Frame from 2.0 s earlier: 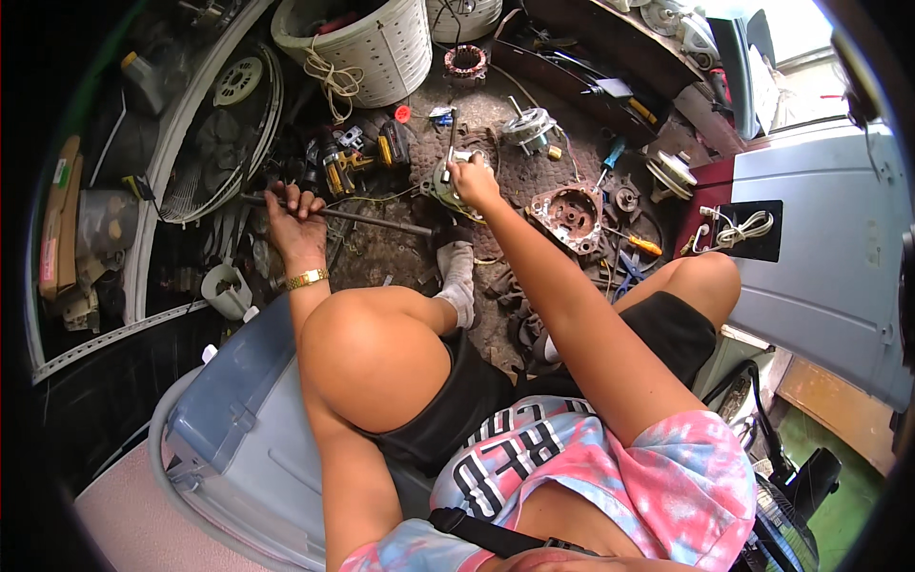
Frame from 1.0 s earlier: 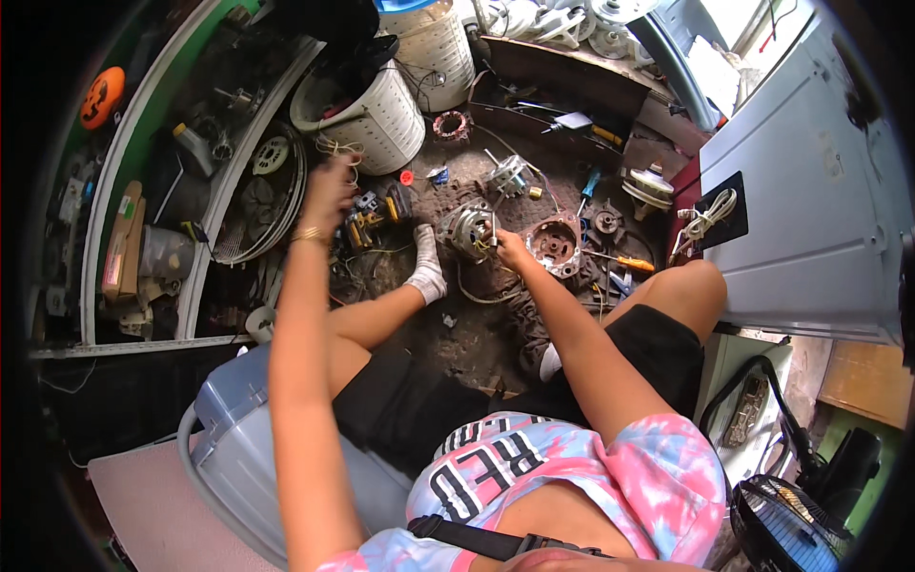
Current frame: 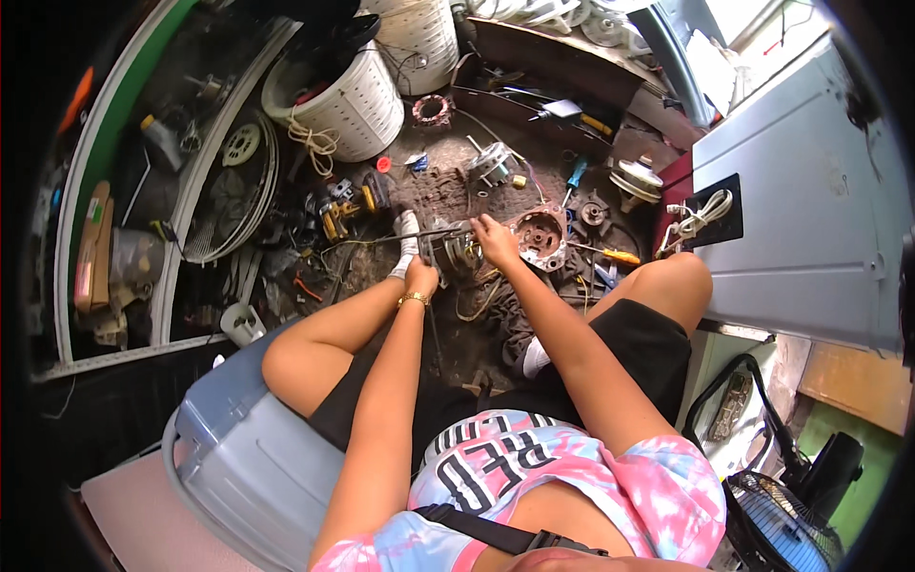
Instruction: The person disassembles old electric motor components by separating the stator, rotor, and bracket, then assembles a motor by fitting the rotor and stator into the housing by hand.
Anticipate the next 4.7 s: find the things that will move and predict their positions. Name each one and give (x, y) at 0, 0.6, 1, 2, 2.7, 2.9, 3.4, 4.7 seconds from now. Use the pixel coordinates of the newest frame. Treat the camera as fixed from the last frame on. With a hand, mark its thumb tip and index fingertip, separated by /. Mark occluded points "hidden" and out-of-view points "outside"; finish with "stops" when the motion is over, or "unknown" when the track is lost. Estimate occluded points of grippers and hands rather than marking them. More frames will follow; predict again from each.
long black T-handle socket wrench: (396, 237) (373, 250) (386, 242) (390, 241) (393, 246) (405, 236) (409, 255) (400, 238)
Y-shaped socket wrench: (479, 229) (524, 241) (512, 233) (508, 230) (485, 217) (500, 206) (481, 211) (498, 195)
electric motor (silver housing with rotor): (456, 252) (484, 250) (477, 247) stops
left hand: (430, 269)/(426, 263) (311, 213)/(325, 206) (315, 244)/(329, 236) (338, 243)/(348, 241) (349, 252)/(349, 259) (360, 245)/(358, 252) (371, 268)/(365, 277) (355, 242)/(352, 244)
right hand: (471, 223)/(478, 228) (521, 235)/(516, 236) (507, 227)/(506, 234) (508, 226)/(510, 228) (478, 214)/(481, 218) (481, 208)/(489, 223) (462, 204)/(471, 214) (485, 185)/(493, 196)

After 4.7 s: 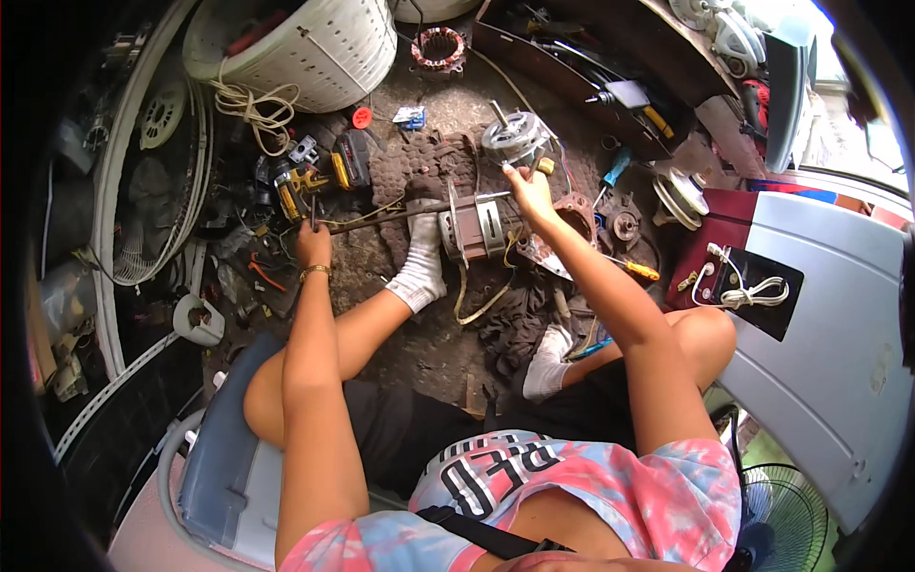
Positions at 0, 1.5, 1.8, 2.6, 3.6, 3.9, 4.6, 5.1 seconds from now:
long black T-handle socket wrench: (379, 219) (349, 307) stops
Y-shaped socket wrench: (519, 184) (517, 268) (511, 274) (527, 266) (473, 285) (467, 285) (466, 283) (468, 269)
electric motor (silver housing with rotor): (473, 227) (464, 245) (466, 238) (479, 240) (460, 250) (455, 252) stops
left hand: (320, 223)/(316, 223) (464, 284)/(429, 241) (468, 282)/(432, 240) (432, 292)/(429, 256) (428, 277)/(423, 264) (427, 278)/(423, 265) (426, 279)/(421, 267) (402, 279)/(415, 271)
right hand: (505, 170)/(512, 184) (512, 254)/(503, 257) (508, 275)/(517, 255) (492, 286)/(493, 269) (470, 301)/(457, 284) (464, 300)/(453, 290) (456, 297)/(455, 287) (459, 281)/(469, 271)

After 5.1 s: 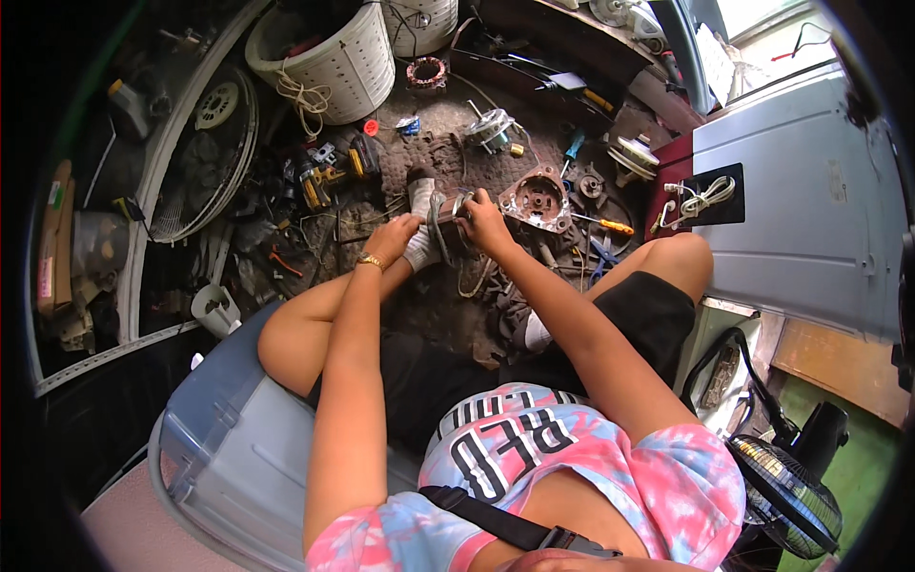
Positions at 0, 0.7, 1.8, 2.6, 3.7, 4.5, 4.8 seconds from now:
Y-shaped socket wrench: (463, 212) (464, 213) (459, 204) (512, 242) (529, 241) (548, 225) (668, 195)
electric motor (silver housing with rotor): (452, 225) (457, 225) (452, 227) (475, 243) (471, 256) (468, 254) (477, 256)
left hand: (410, 230)/(421, 223) (393, 248)/(399, 232) (421, 235)/(427, 210) (493, 229)/(470, 222) (464, 280)/(441, 255) (451, 250)/(438, 242) (454, 246)/(443, 239)
right hand: (457, 223)/(464, 214) (461, 231)/(468, 219) (447, 206)/(458, 188) (498, 231)/(518, 233) (516, 254)/(524, 245) (540, 237)/(542, 228) (674, 177)/(648, 174)

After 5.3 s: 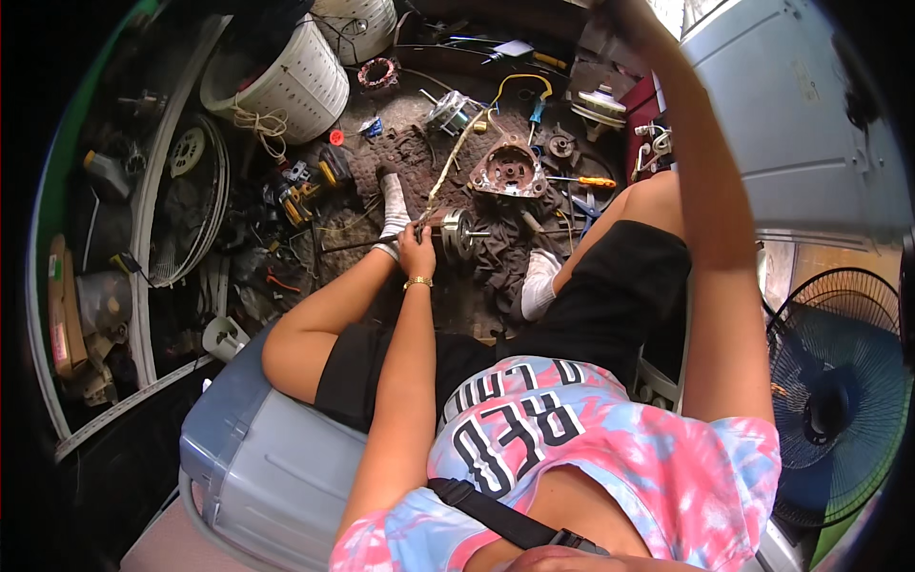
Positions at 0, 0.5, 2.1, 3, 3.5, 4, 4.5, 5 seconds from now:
Y-shaped socket wrench: (608, 14) (482, 217) (476, 202) (466, 215) (450, 214) (450, 214) (448, 217) (464, 216)
left hand: (420, 234)/(410, 231) (420, 235)/(410, 238) (437, 232)/(412, 232) (439, 235)/(414, 234) stops
right hand: outside/(571, 8) (464, 220)/(480, 208) (467, 200)/(468, 211) (463, 221)/(453, 217) (448, 220)/(450, 219) (449, 226)/(450, 219) (447, 233)/(451, 222) (465, 222)/(471, 219)

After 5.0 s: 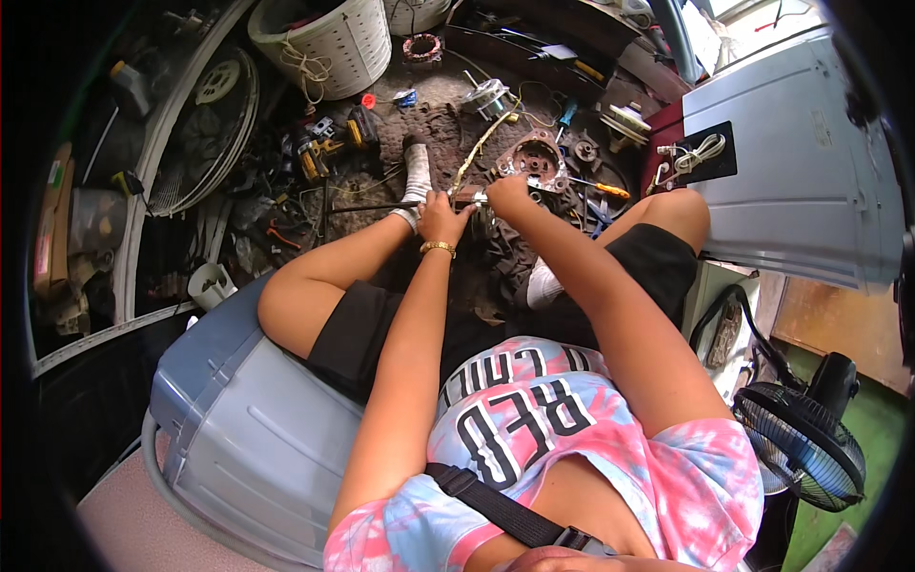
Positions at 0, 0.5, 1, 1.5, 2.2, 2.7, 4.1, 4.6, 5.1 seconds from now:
Y-shaped socket wrench: (496, 193) (486, 202) (489, 199) (491, 197) (475, 122) hidden hidden hidden hidden
left hand: (476, 210)/(448, 202) (468, 212)/(443, 204) (468, 214)/(443, 205) (452, 215)/(452, 192) (426, 187)/(422, 179) (461, 171)/(443, 163) (452, 228)/(456, 231) (452, 253)/(442, 247) (447, 242)/(440, 237)
right hand: (497, 199)/(502, 198) (483, 209)/(478, 198) (481, 207)/(477, 196) (474, 203)/(481, 195) (477, 130)/(485, 121) (506, 199)/(509, 210) (485, 204)/(508, 194) (471, 215)/(494, 196) (497, 198)/(515, 182)

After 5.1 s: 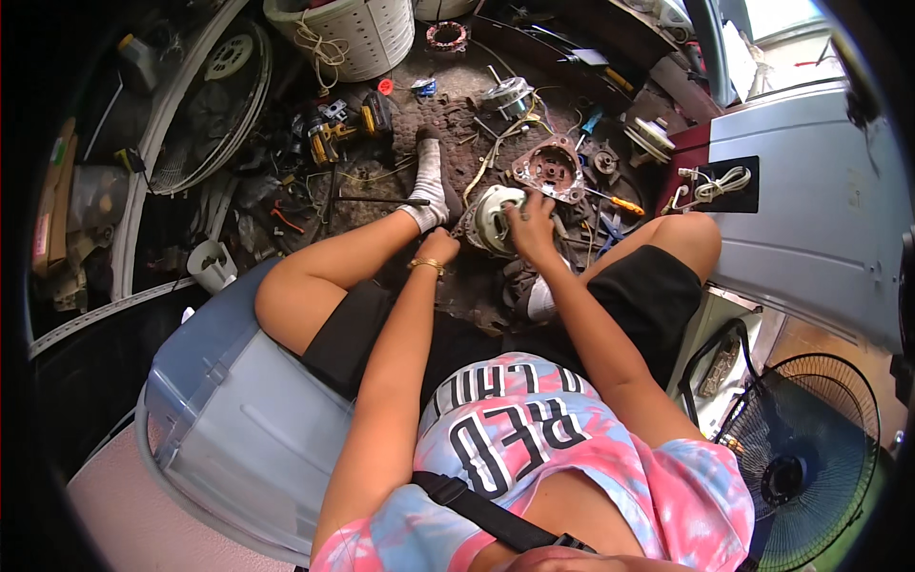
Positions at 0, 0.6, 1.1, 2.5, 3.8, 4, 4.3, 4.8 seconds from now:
electric motor (silver housing with rotor): (499, 219) (590, 271) (598, 312) (590, 317) (586, 333) (577, 308) (581, 301) (595, 316)
left hand: (459, 243)/(453, 236) (558, 330)/(534, 215) (577, 322)/(552, 246) (544, 339)/(545, 246) (554, 336)/(520, 258) (540, 315)/(524, 261) (531, 310)/(532, 261) (502, 326)/(541, 265)
right hand: (516, 209)/(537, 194) (624, 250)/(583, 235) (605, 284)/(562, 284) (588, 290)/(542, 301) (643, 315)/(541, 293) (624, 312)/(544, 285) (612, 314)/(545, 285) (580, 378)/(608, 247)

